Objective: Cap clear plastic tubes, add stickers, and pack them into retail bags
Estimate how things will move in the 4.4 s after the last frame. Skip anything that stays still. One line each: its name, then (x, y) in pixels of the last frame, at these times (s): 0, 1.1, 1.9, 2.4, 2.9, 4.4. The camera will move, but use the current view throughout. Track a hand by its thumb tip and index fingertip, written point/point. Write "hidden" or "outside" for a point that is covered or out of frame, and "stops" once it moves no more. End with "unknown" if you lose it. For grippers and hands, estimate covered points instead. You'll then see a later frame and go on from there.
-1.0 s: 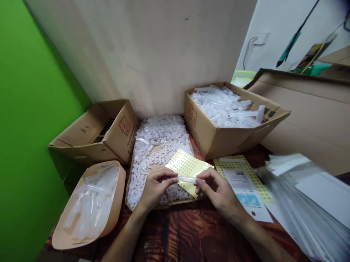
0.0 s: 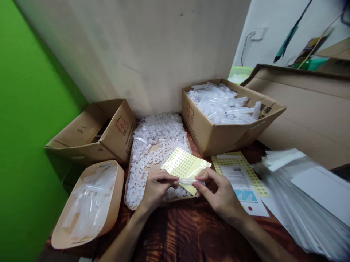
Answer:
clear plastic tube: (188, 182) (187, 175) (192, 175) (190, 176) (188, 173) (185, 178)
left hand: (179, 181)/(178, 180) (172, 169)/(174, 165) (147, 160)/(144, 160) (147, 160)/(147, 157) (176, 176)/(178, 173) (178, 176)/(180, 189)
right hand: (193, 181)/(200, 185) (196, 178)/(200, 181) (199, 179)/(204, 177) (195, 179)/(201, 180) (196, 178)/(201, 182) (193, 180)/(189, 178)

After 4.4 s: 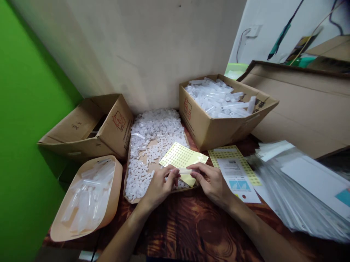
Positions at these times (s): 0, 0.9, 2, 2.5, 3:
clear plastic tube: (184, 171) (206, 171) (202, 177) (201, 178) (191, 184)
glossy pale yellow sticker sheet: (183, 161) (178, 153) (194, 156) (192, 158) (189, 158)
left hand: (178, 169)/(179, 182) (164, 167)/(171, 156) (183, 178)/(186, 178) (181, 178)/(185, 179) (190, 182)/(187, 186)
right hand: (192, 172)/(188, 171) (197, 170)/(197, 172) (190, 174)/(188, 180) (187, 174)/(196, 189) (187, 182)/(189, 186)

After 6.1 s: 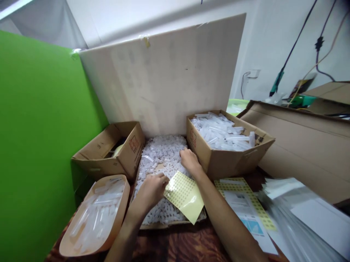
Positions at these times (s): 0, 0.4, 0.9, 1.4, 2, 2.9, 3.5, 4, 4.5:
stack of small translucent white plastic pieces: hidden hidden (167, 147) (163, 144) (159, 147) (163, 147) (165, 148) (161, 148) (165, 148)
left hand: (164, 182)/(167, 186) (165, 164)/(165, 164) (166, 149)/(167, 146) (161, 146)/(163, 143) (162, 148)/(162, 146) (165, 150)/(162, 144) (166, 151)/(167, 148) (162, 149)/(162, 147) (165, 150)/(164, 148)
right hand: (184, 157)/(181, 157) (185, 157)/(182, 157) (169, 144)/(168, 145) (161, 145)/(163, 143) (168, 156)/(168, 158) (164, 145)/(166, 147) (164, 144)/(168, 148) (177, 158)/(173, 156) (169, 143)/(172, 144)

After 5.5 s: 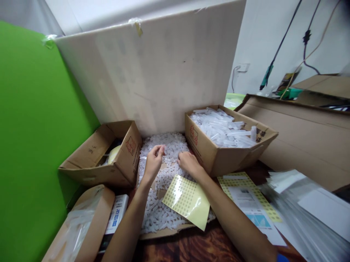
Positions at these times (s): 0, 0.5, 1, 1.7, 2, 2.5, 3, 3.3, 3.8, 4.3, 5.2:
stack of small translucent white plastic pieces: (163, 149) (160, 148) (166, 149) (164, 148) (162, 148) (168, 148) (168, 149) (164, 148) (158, 145) (163, 148) (171, 147)
left hand: (165, 147)/(166, 148) (159, 144)/(162, 145) (168, 149)/(169, 149) (166, 147)/(165, 145) (164, 147)/(164, 145) (170, 149)/(171, 146) (172, 151)/(172, 147) (168, 149)/(166, 146) (160, 145)/(160, 143) (165, 148)/(165, 149) (173, 150)/(177, 155)
right hand: (177, 160)/(177, 160) (172, 148)/(170, 147) (168, 146)/(168, 144) (176, 160)/(176, 162) (173, 153)/(171, 153) (170, 146)/(174, 146) (170, 147)/(175, 147) (171, 147)/(174, 153) (180, 157)/(178, 158) (170, 145)/(169, 145) (171, 142)/(171, 138)

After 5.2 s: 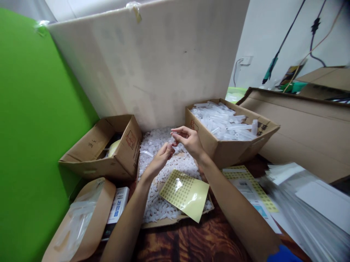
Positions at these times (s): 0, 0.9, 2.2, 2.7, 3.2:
stack of small translucent white plastic pieces: (171, 140) (174, 143) (170, 141) (167, 147) (150, 149)
left hand: (173, 143)/(177, 148) (176, 146)/(173, 152) (174, 144)/(174, 148) (174, 146)/(172, 151) (149, 139)/(154, 148)
right hand: (172, 135)/(171, 132) (171, 137)/(170, 135) (172, 131)/(168, 132) (171, 145)/(167, 149) (169, 160)/(168, 160)

